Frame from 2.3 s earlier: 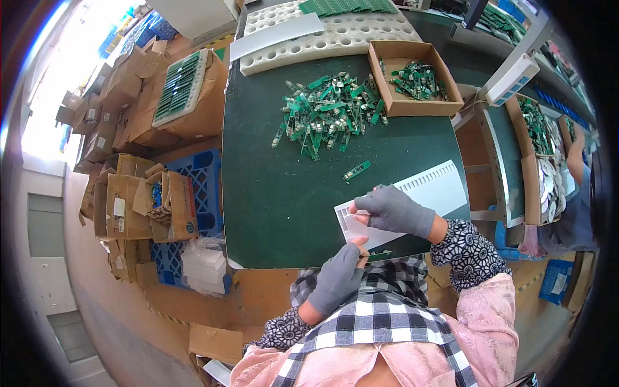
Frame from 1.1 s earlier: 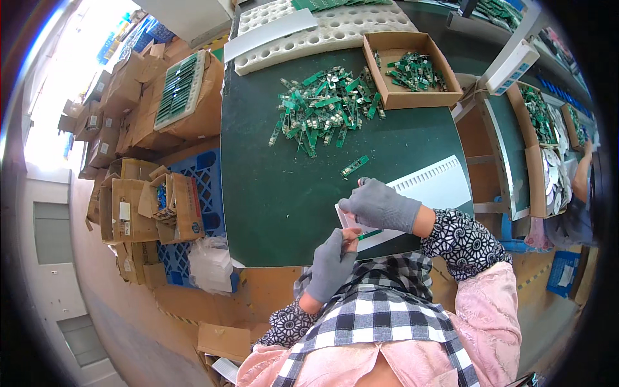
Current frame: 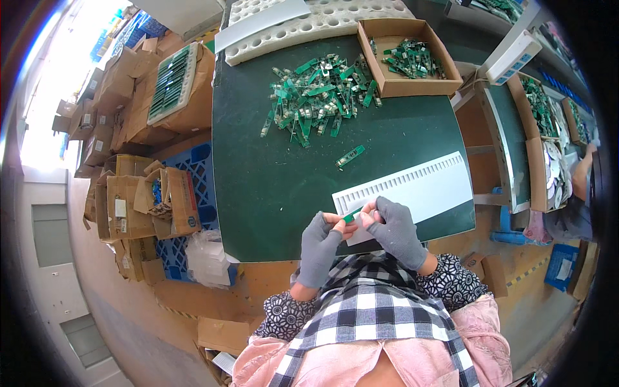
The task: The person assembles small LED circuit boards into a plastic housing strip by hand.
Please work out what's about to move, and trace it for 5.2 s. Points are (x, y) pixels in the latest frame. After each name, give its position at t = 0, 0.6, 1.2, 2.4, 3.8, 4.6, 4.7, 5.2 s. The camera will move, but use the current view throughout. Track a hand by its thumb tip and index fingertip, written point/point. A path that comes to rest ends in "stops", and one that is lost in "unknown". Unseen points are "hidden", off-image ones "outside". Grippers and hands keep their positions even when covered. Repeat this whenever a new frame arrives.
small green circuit board: (350, 156) (350, 156) (355, 155) (376, 242) (364, 221) (370, 210) (394, 151) hidden
left hand: (340, 222)/(344, 223) (340, 222)/(344, 223) (353, 165)/(347, 151) (356, 244)/(357, 240) (349, 227)/(352, 228) (349, 219)/(352, 217) (334, 193)/(334, 188) (307, 111)/(302, 95)
right hand: (363, 218)/(368, 216) (362, 213)/(367, 209) (421, 83)/(429, 77) (370, 212)/(368, 205) (371, 221)/(375, 219) (386, 196)/(386, 197) (410, 144)/(407, 148) (389, 131)/(391, 122)

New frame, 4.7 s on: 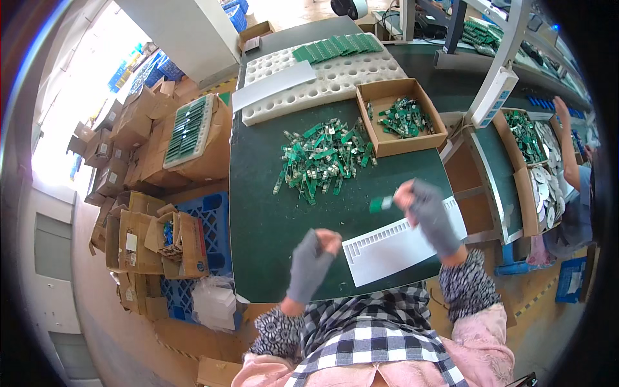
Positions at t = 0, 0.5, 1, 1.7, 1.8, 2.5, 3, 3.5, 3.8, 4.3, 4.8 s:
small green circuit board: hidden hidden (326, 173) (348, 193) (348, 201) (383, 286) (366, 272) (361, 269) (361, 269) (360, 265) hidden
left hand: (336, 242)/(336, 238) (313, 171)/(308, 157) (316, 179)/(314, 165) (344, 217)/(348, 210) (340, 223)/(345, 219) (371, 294)/(370, 289) (351, 281)/(353, 281) (348, 275)/(350, 276) (349, 276)/(350, 277) (346, 273)/(349, 273) (346, 213)/(342, 203)
right hand: (398, 196)/(397, 200) (381, 187)/(383, 179) (336, 177)/(340, 166) (356, 199)/(350, 200) (360, 206)/(353, 207) (361, 255)/(360, 254) (379, 250)/(379, 254) (368, 268)/(371, 267) (368, 269)/(370, 268) (371, 259)/(377, 258) (391, 170)/(400, 150)

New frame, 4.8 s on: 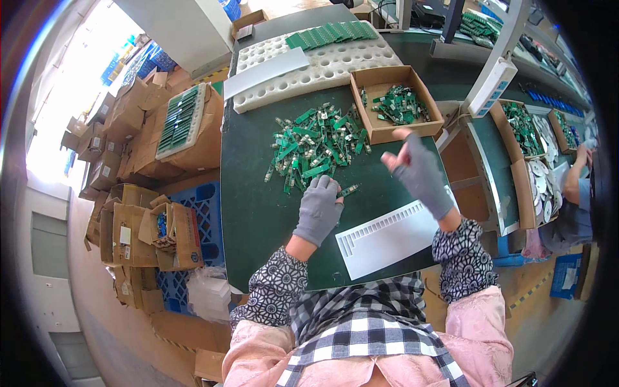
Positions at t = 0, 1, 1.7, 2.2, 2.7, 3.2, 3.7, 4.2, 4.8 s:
small green circuit board: (346, 192) (374, 270) (383, 277) (356, 249) (355, 252) (356, 251) hidden hidden hidden
small green circuit board: (336, 210) (336, 210) (336, 210) (336, 210) (336, 210) (336, 210) (336, 205) (356, 240) hidden
left hand: (341, 201)/(337, 191) (356, 278)/(357, 273) (370, 282)/(367, 277) (343, 256)/(346, 259) (344, 258)/(347, 260) (345, 258)/(348, 258) (336, 218)/(327, 205) (340, 239)/(340, 231) (367, 290)/(366, 281)
right hand: (388, 158)/(398, 138) (372, 228)/(372, 225) (366, 250)/(364, 247) (367, 250)/(370, 251) (362, 254)/(366, 251) (366, 246)/(370, 245) (395, 151)/(398, 144) (355, 242)/(360, 233) (356, 258)/(351, 250)

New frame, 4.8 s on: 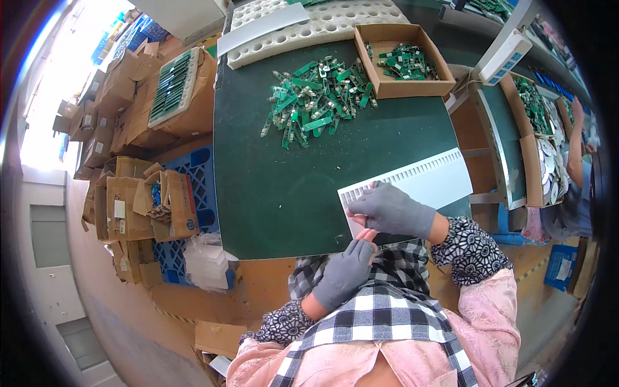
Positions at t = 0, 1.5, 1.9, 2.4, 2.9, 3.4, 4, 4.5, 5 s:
white label sheet: (407, 193) (407, 193) (407, 193) (407, 193) (407, 193) (407, 193) (407, 193) (407, 193) (394, 184)
small green circuit board: hidden hidden hidden hidden hidden (326, 138) (361, 158) (356, 179) (376, 231)
left hand: (370, 256)/(369, 246) (335, 214)/(339, 214) (338, 215)/(340, 215) (336, 216)/(340, 215) (319, 138)/(312, 124) (319, 145)/(324, 131) (329, 175)/(330, 163) (336, 199)/(341, 192) (357, 236)/(358, 232)
right hand: (359, 220)/(354, 212) (360, 210)/(364, 210) (359, 209)/(364, 209) (364, 198)/(370, 193) (422, 83)/(428, 74) (345, 150)/(347, 158) (353, 180)/(351, 187) (356, 194)/(348, 193) (403, 184)/(410, 170)

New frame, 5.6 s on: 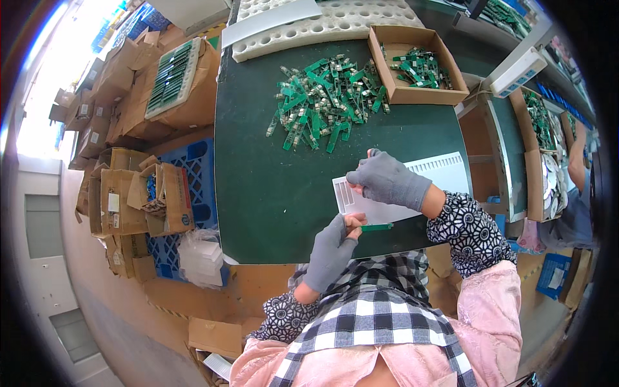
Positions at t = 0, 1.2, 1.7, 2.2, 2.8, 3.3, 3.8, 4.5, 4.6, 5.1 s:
small green circuit board: (376, 227) (376, 217) (368, 210) (366, 212) (367, 212) (367, 210) (395, 158) hidden hidden hidden
small green circuit board: hidden hidden hidden hidden hidden hidden hidden (344, 161) (349, 177) (356, 217)
left hand: (358, 231)/(360, 229) (360, 224)/(361, 220) (352, 217)/(356, 218) (352, 218)/(355, 218) (353, 218)/(356, 219) (354, 217)/(357, 217) (351, 220)/(356, 217) (338, 205)/(344, 199) (335, 202)/(343, 197) (336, 226)/(341, 226)
right hand: (361, 189)/(361, 185) (361, 188)/(358, 182) (380, 214)/(381, 215) (374, 216)/(378, 213) (374, 215)/(379, 212) (373, 214)/(378, 209) (410, 151)/(407, 155) (349, 151)/(357, 149) (356, 166)/(362, 164) (363, 188)/(366, 186)

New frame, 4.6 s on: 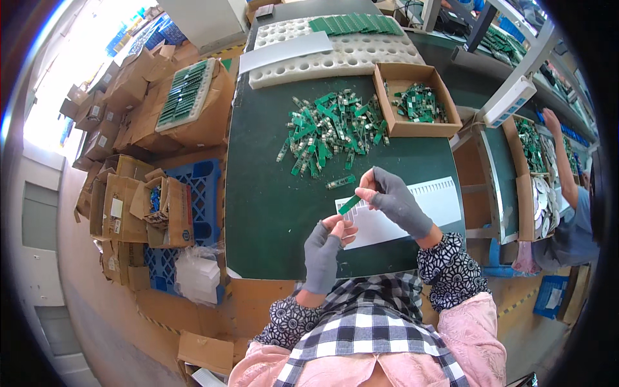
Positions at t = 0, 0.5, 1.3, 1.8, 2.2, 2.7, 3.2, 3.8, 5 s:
small green circuit board: (351, 202) (356, 239) (376, 250) (362, 242) (360, 243) (361, 244) (364, 244) hidden hidden
small green circuit board: (340, 182) (340, 182) (340, 182) (340, 182) (340, 182) (340, 182) (340, 182) (343, 180) (380, 265)
left hand: (337, 225)/(344, 221) (337, 247)/(341, 247) (362, 261)/(362, 253) (350, 249)/(352, 250) (350, 250)/(352, 251) (350, 251)/(352, 253) (350, 251)/(354, 252) (351, 247)/(357, 246) (368, 274)/(366, 270)
right hand: (358, 192)/(364, 191) (364, 212)/(366, 210) (359, 235)/(361, 225) (372, 242)/(374, 243) (369, 244)/(372, 243) (368, 244)/(371, 243) (377, 234)/(379, 235) (347, 184)/(345, 167) (357, 241)/(353, 232)

